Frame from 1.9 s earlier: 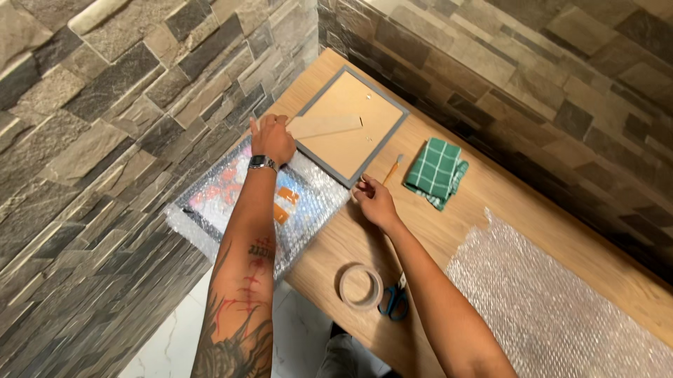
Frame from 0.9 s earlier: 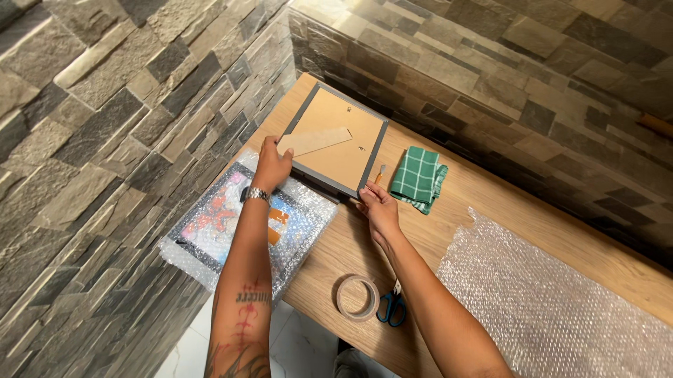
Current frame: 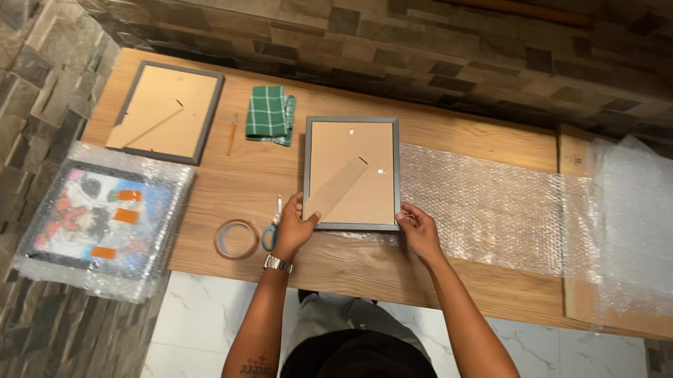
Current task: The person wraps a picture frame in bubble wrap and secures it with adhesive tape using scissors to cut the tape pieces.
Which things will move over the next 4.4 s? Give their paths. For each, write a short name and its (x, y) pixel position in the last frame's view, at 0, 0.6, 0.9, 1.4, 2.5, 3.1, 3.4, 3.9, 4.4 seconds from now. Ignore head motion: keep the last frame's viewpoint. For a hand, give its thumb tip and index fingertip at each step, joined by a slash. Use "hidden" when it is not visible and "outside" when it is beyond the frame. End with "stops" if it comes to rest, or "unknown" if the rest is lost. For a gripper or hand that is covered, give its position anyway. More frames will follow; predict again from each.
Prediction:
gray picture frame with husky picture: (352, 173) (398, 199) (405, 200) (391, 192) (400, 191) (394, 196) stops
left hand: (317, 213)/(305, 195) (405, 254)/(389, 247) (436, 250)/(420, 251) (432, 237)/(417, 242) (365, 204)/(344, 179) (356, 218)/(345, 190) (355, 219)/(342, 191) (322, 193)/(314, 194) (358, 204)/(359, 187)
right hand: (399, 215)/(402, 201) (460, 197)/(453, 189) (457, 171)/(448, 168) (435, 156)/(426, 153) (426, 218)/(453, 203) (436, 219)/(445, 209) (428, 220)/(442, 210) stops

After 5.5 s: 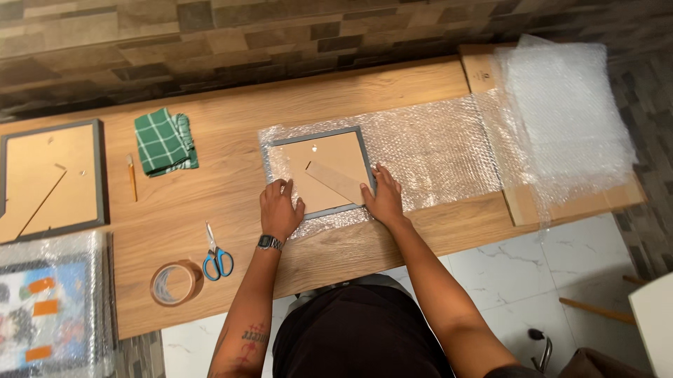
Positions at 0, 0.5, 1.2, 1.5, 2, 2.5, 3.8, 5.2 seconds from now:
long bubble wrap sheet: (397, 163) (397, 163) (395, 162) (404, 160) (401, 160) (401, 145) (287, 149) (286, 178)
left hand: (300, 203)/(292, 182) (314, 194)/(307, 186) (431, 215)/(429, 199) (429, 216)/(432, 199) (429, 222)/(434, 198) (425, 221)/(430, 189) (262, 213)/(267, 202) (210, 192)/(208, 198)
right hand: (361, 186)/(371, 171) (367, 185)/(378, 166) (519, 180)/(526, 192) (526, 179)/(531, 182) (533, 162)/(536, 164) (489, 134)/(498, 133) (270, 205)/(278, 203) (324, 192)/(321, 175)

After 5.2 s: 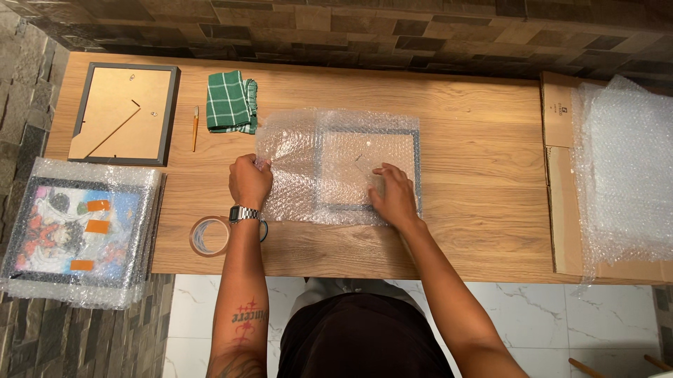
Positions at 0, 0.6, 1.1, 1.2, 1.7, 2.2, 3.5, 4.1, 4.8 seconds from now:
gray picture frame with husky picture: (368, 169) (368, 169) (368, 169) (368, 169) (368, 169) (369, 170) (372, 164) (377, 159) (388, 163)
long bubble wrap sheet: (339, 168) (343, 170) (343, 171) (343, 171) (345, 170) (346, 171) (368, 165) (374, 161) (385, 163)
left hand: (266, 164)/(262, 168) (269, 171)/(267, 174) (308, 170)/(303, 159) (327, 174)/(316, 160) (331, 168)/(317, 166) (326, 167)/(315, 168) (330, 155)/(324, 151) (344, 149)/(339, 144) (358, 150)/(351, 147)
right hand: (371, 191)/(373, 173) (325, 197)/(323, 179) (329, 199)/(326, 181) (330, 200)/(329, 183) (331, 199)/(332, 182) (399, 185)/(415, 173) (413, 182)/(422, 175) (388, 175)/(398, 162) (366, 220)/(366, 182)

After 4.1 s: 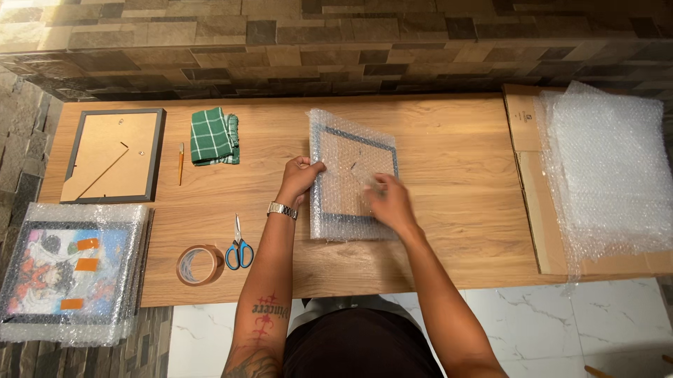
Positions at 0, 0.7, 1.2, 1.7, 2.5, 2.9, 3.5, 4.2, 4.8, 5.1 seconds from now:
gray picture frame with husky picture: (355, 176) (362, 178) (365, 177) (380, 166) (371, 187) (345, 195) (341, 201) (337, 201) (339, 192) (339, 192)
long bubble wrap sheet: (352, 178) (359, 178) (362, 177) (379, 166) (374, 185) (347, 194) (342, 198) (337, 198) (339, 192) (339, 192)
left hand: (323, 169)/(318, 165) (334, 169)/(327, 167) (340, 165)/(331, 163) (367, 156)/(368, 142) (317, 136)/(287, 125) (290, 172)/(289, 171) (293, 180)/(293, 179) (293, 180)/(285, 181) (325, 174)/(319, 151) (328, 196)/(322, 169)
right hand: (364, 190)/(373, 177) (346, 235)/(342, 197) (352, 218)/(347, 198) (392, 216)/(397, 194) (417, 182)/(421, 162) (387, 164)/(387, 146) (373, 164)/(372, 153) (369, 166)/(383, 156) (354, 178)/(357, 157) (367, 190)/(364, 172)

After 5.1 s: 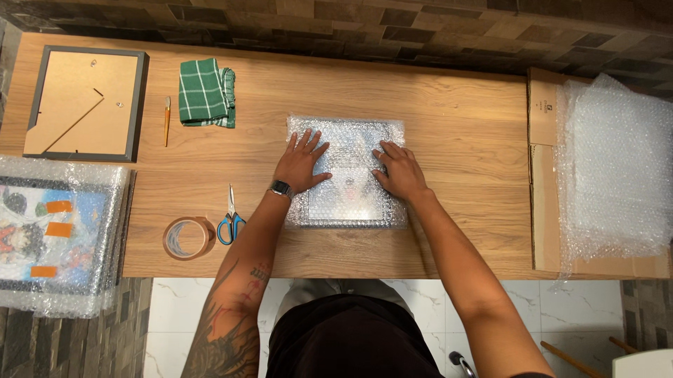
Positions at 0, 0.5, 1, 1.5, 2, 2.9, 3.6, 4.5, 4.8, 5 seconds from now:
roll of brown tape: (188, 237) (188, 237) (188, 237) (188, 237) (189, 239) (258, 214) (278, 220) (277, 213) (275, 215) (282, 216)
left hand: (332, 176)/(328, 145) (315, 167)/(315, 162) (326, 172)/(319, 167) (288, 186)/(288, 185) (212, 247)/(161, 221) (268, 236)/(248, 185) (293, 246)/(279, 192) (289, 239)/(279, 186) (288, 240)/(280, 188) (291, 246)/(280, 186)
right hand: (374, 173)/(373, 153) (380, 164)/(381, 164) (371, 173)/(377, 160) (355, 178)/(357, 171) (231, 222)/(226, 214) (261, 199)/(266, 197) (277, 198)/(284, 195) (284, 185)/(289, 185) stops

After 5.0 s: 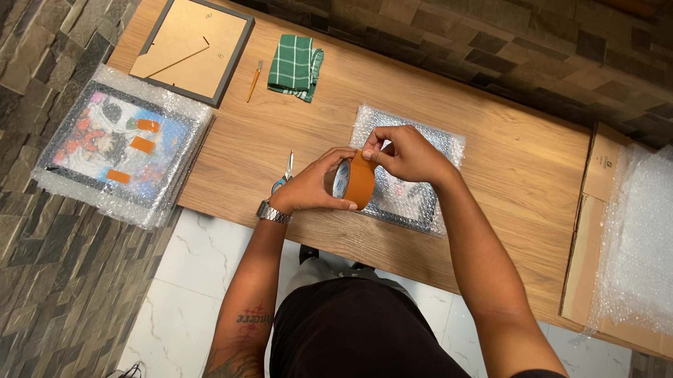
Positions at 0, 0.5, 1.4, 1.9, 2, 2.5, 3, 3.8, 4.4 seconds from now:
roll of brown tape: (354, 182) (369, 197) (354, 212) (296, 219) (280, 219) (258, 225) (294, 211) (348, 216) (352, 213)
blue-handled scissors: (286, 176) (286, 176) (286, 176) (286, 176) (286, 176) (287, 177) (334, 177) (386, 194) (386, 192)
left hand: (356, 210)/(359, 155) (366, 225)/(375, 167) (358, 230)/(361, 173) (300, 236)/(297, 188) (283, 236)/(277, 188) (261, 242)/(251, 193) (295, 227)/(293, 177) (350, 232)/(356, 178) (356, 231)/(360, 176)
right hand: (364, 153)/(368, 153) (382, 177)/(380, 172) (363, 180)/(368, 154) (314, 157)/(306, 136) (310, 151)/(303, 138) (292, 189)/(298, 180) (341, 194)/(340, 180) (393, 221)/(379, 199) (392, 215)/(386, 196)

